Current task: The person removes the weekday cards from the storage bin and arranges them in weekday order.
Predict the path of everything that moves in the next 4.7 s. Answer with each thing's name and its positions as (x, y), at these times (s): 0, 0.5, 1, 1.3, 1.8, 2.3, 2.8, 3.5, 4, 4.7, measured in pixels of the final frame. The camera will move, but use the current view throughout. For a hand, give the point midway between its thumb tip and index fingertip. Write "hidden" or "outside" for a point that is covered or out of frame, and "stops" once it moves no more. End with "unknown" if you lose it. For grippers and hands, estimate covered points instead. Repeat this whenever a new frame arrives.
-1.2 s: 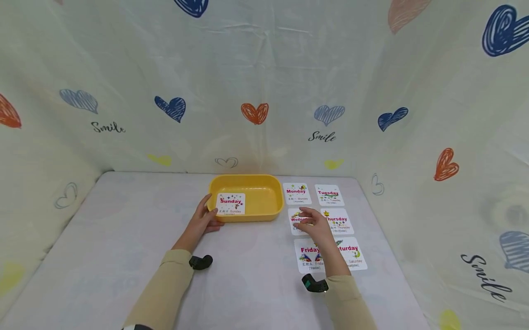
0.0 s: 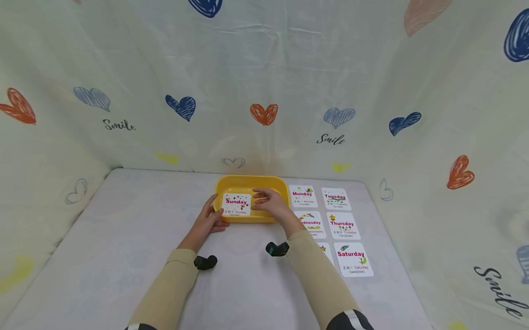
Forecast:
Sunday card: (236, 204) (236, 204) (237, 204) (237, 204) (237, 205) (237, 203) (238, 201) (255, 197) (273, 217) (299, 250)
right hand: (249, 199) (243, 201) (242, 203) (242, 204) (243, 202) (244, 199) (245, 196) (265, 188) (283, 205) (308, 237)

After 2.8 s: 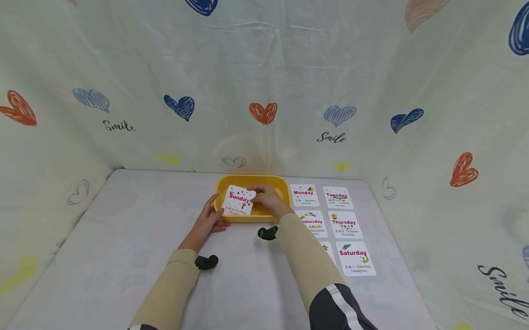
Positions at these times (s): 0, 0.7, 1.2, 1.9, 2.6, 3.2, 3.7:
Sunday card: (239, 201) (255, 197) (274, 217) (300, 249) (318, 279) (325, 297) (329, 303)
right hand: (246, 195) (265, 188) (284, 204) (309, 237) (328, 266) (333, 283) (337, 289)

